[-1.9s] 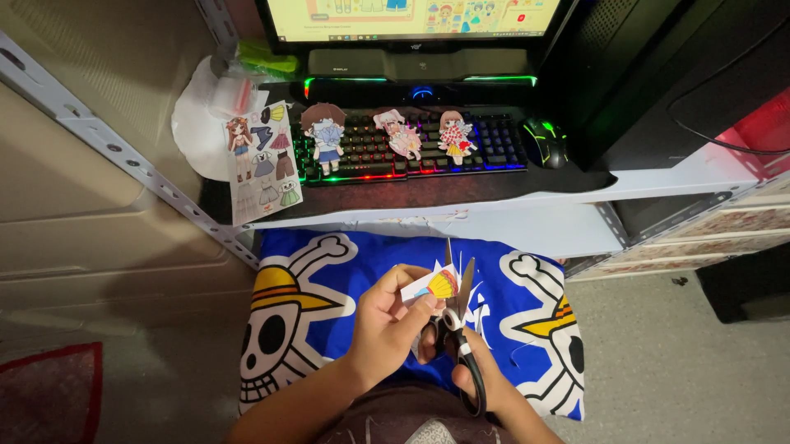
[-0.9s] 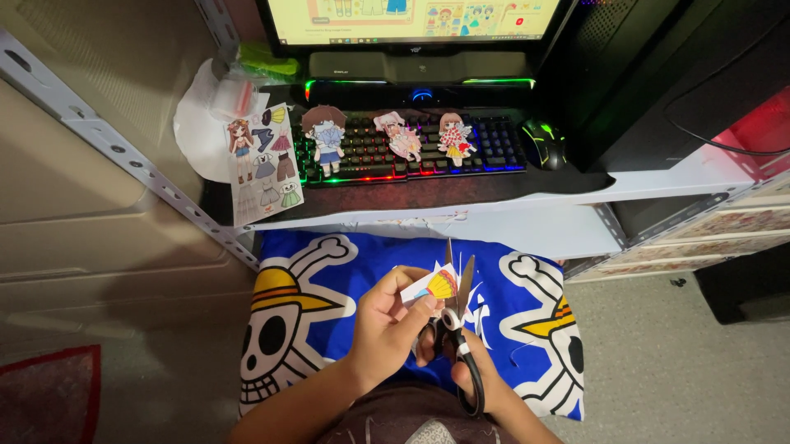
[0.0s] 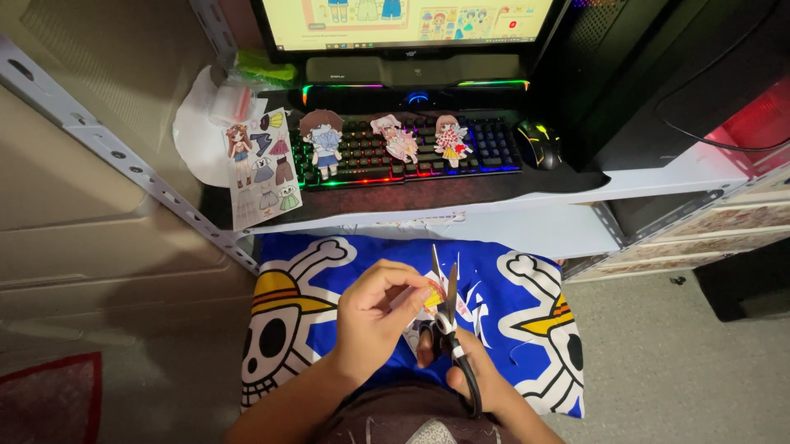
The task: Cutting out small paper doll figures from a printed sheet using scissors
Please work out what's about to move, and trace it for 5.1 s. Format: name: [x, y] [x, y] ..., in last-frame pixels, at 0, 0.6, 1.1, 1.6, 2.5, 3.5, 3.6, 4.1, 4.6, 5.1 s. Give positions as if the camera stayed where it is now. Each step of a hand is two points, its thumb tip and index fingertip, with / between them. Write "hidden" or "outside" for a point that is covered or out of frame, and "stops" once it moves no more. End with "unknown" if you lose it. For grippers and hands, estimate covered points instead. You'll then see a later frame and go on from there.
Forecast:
left hand: [427, 291]/[426, 286] [427, 293]/[426, 286] [434, 302]/[432, 298] [435, 306]/[434, 299] [427, 298]/[426, 294] stops
right hand: [455, 374]/[424, 355] [455, 374]/[425, 355] [466, 378]/[423, 360] [464, 374]/[424, 367] [462, 374]/[426, 358] [456, 376]/[433, 372] [455, 376]/[435, 373] [456, 379]/[435, 373] [456, 378]/[430, 369] [457, 381]/[429, 369]

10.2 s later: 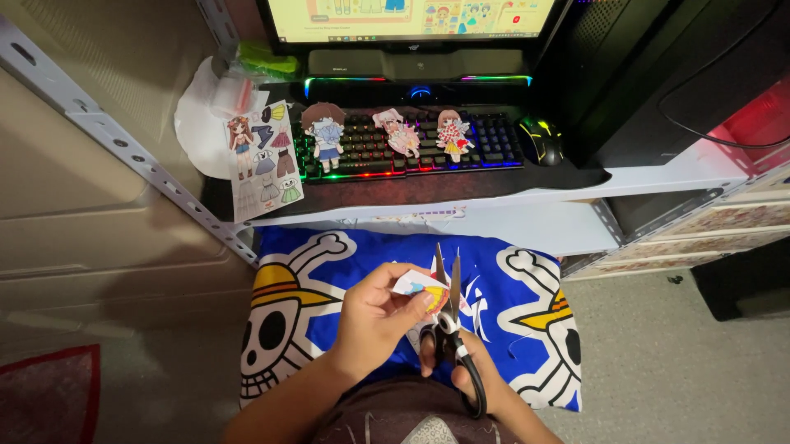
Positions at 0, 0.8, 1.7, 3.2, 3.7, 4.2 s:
left hand: [430, 300]/[428, 277] [431, 300]/[428, 277] [433, 300]/[429, 286] [429, 296]/[422, 267] [429, 291]/[420, 263] [428, 290]/[419, 261]
right hand: [462, 373]/[427, 360] [460, 373]/[429, 353] [464, 375]/[429, 356] [466, 375]/[434, 363] [465, 377]/[436, 371] [462, 377]/[441, 373]

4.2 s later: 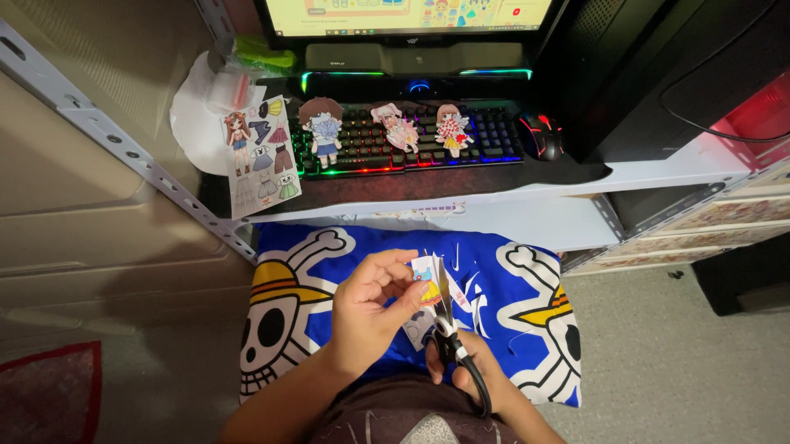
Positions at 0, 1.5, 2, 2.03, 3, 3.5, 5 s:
paper doll dress cutout with blue top and yellow skirt: [427, 284] [430, 289] [430, 290] [430, 291] [429, 295] [430, 297] [436, 301]
left hand: [426, 287]/[417, 258] [428, 292]/[418, 259] [429, 291]/[417, 259] [429, 292]/[417, 259] [428, 293]/[417, 260] [429, 295]/[406, 279] [433, 298]/[415, 267]
right hand: [460, 374]/[439, 370] [463, 376]/[434, 362] [460, 375]/[435, 367] [460, 375]/[433, 366] [460, 376]/[431, 363] [459, 378]/[429, 364] [467, 374]/[419, 357]

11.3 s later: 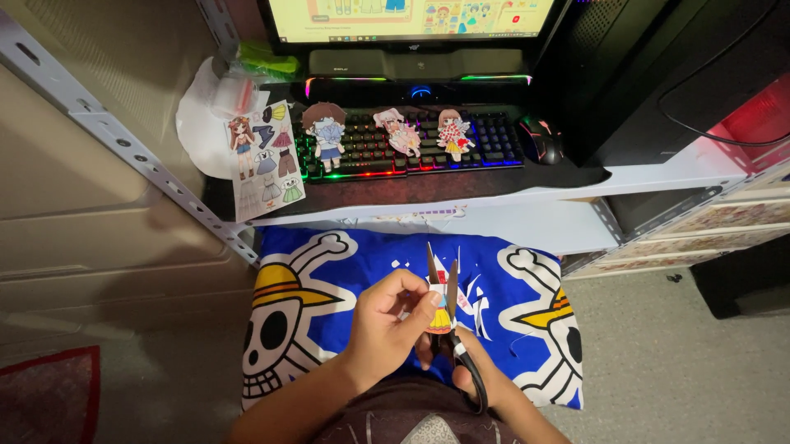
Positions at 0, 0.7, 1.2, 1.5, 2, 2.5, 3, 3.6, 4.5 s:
right hand: [465, 373]/[424, 354] [462, 375]/[414, 345] [462, 371]/[416, 349] [459, 371]/[419, 351] [459, 374]/[417, 322] [455, 373]/[411, 337] [454, 369]/[411, 343] [454, 372]/[416, 345] [457, 370]/[422, 354]

